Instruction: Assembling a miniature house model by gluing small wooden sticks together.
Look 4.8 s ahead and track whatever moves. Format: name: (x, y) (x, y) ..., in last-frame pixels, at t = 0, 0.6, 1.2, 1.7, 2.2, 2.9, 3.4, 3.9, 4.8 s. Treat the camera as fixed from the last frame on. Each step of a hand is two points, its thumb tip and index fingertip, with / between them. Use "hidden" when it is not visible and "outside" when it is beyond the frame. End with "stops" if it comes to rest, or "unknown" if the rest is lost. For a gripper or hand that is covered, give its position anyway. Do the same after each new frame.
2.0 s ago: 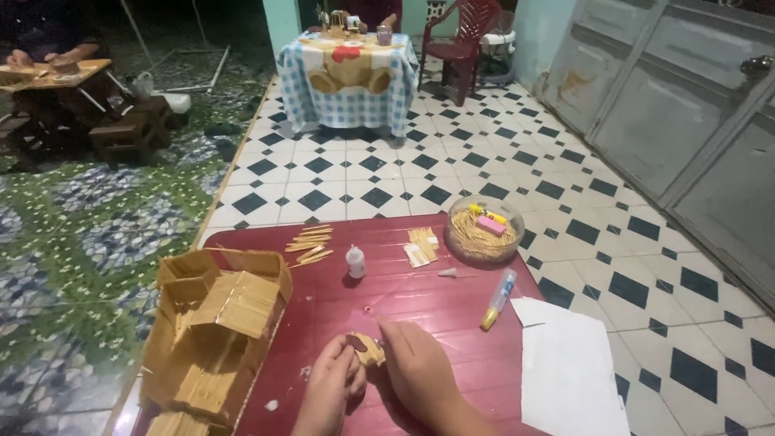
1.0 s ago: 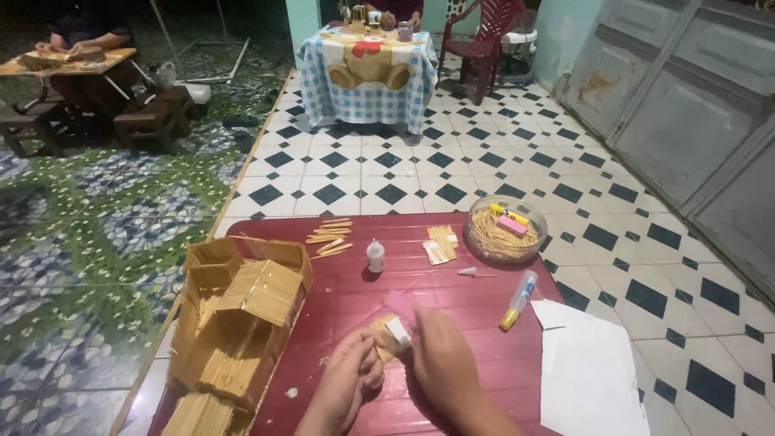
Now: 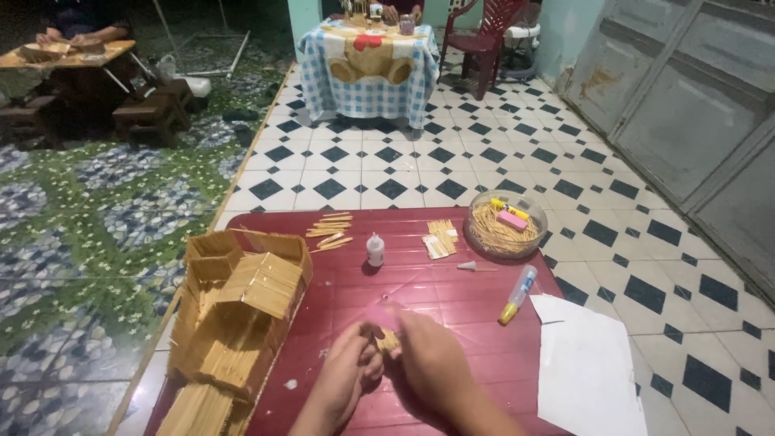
pink sanding block: (383, 317) (378, 321) (376, 324) (391, 312) (395, 311) (384, 314) (383, 313) (377, 319) (404, 315)
right hand: (395, 345)/(394, 311) (390, 347)/(393, 309) (390, 345)/(390, 312) (410, 333)/(405, 305) (404, 336)/(404, 304) (400, 340)/(396, 307) (396, 342)/(394, 307) (395, 351)/(388, 309) (399, 338)/(395, 305)

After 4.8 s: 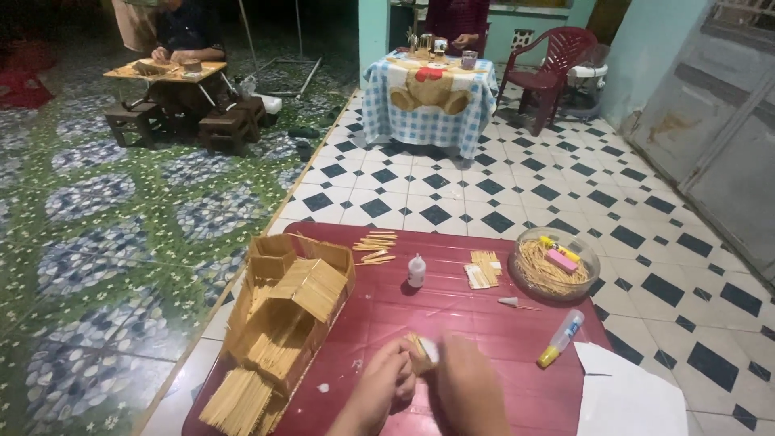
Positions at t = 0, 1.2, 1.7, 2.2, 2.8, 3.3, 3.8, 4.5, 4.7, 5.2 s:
pink sanding block: (441, 338) (437, 322) (418, 333) (408, 346) (418, 332) (411, 339) (435, 332) (413, 337) (422, 332) (444, 320)
right hand: (433, 361)/(433, 326) (434, 360)/(442, 338) (429, 366)/(431, 339) (426, 381)/(417, 341) (422, 371)/(432, 328) (426, 369)/(424, 331) (433, 363)/(436, 328) (429, 366)/(427, 333) (426, 368)/(434, 339) (450, 351)/(443, 350)

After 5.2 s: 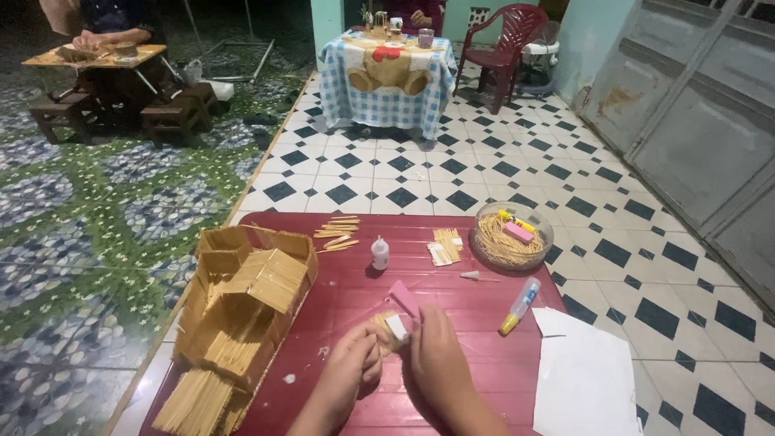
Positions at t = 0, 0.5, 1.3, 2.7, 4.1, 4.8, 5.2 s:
pink sanding block: (406, 299) (399, 306) (375, 322) (372, 326) (374, 326) (422, 329) hidden
right hand: (413, 328)/(407, 328) (400, 341)/(399, 312) (397, 357)/(393, 321) (391, 358)/(391, 334) (398, 350)/(396, 340) (437, 338)/(443, 329) (396, 375)/(392, 322)

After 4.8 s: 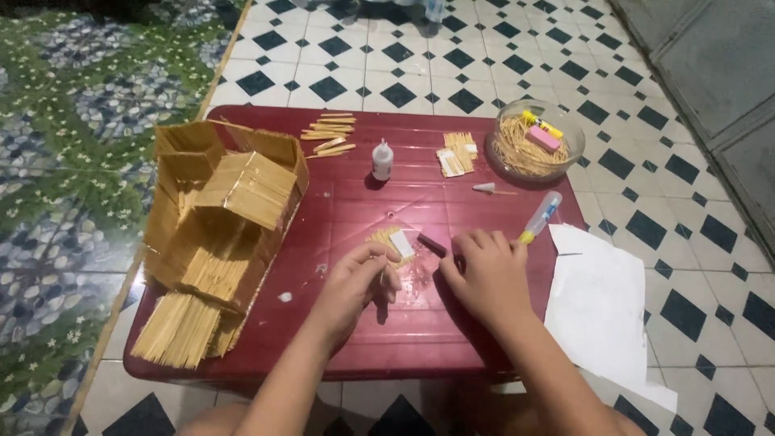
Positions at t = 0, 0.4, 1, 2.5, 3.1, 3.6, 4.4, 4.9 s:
left hand: (383, 259)/(396, 258) (393, 262)/(402, 261) (394, 261)/(400, 261) (384, 272)/(374, 240) (381, 270)/(377, 238) (382, 269)/(382, 241) stops
right hand: (447, 255)/(454, 245) (405, 297)/(402, 240) (391, 295)/(389, 231) (405, 275)/(395, 233) (398, 279)/(389, 240) stops

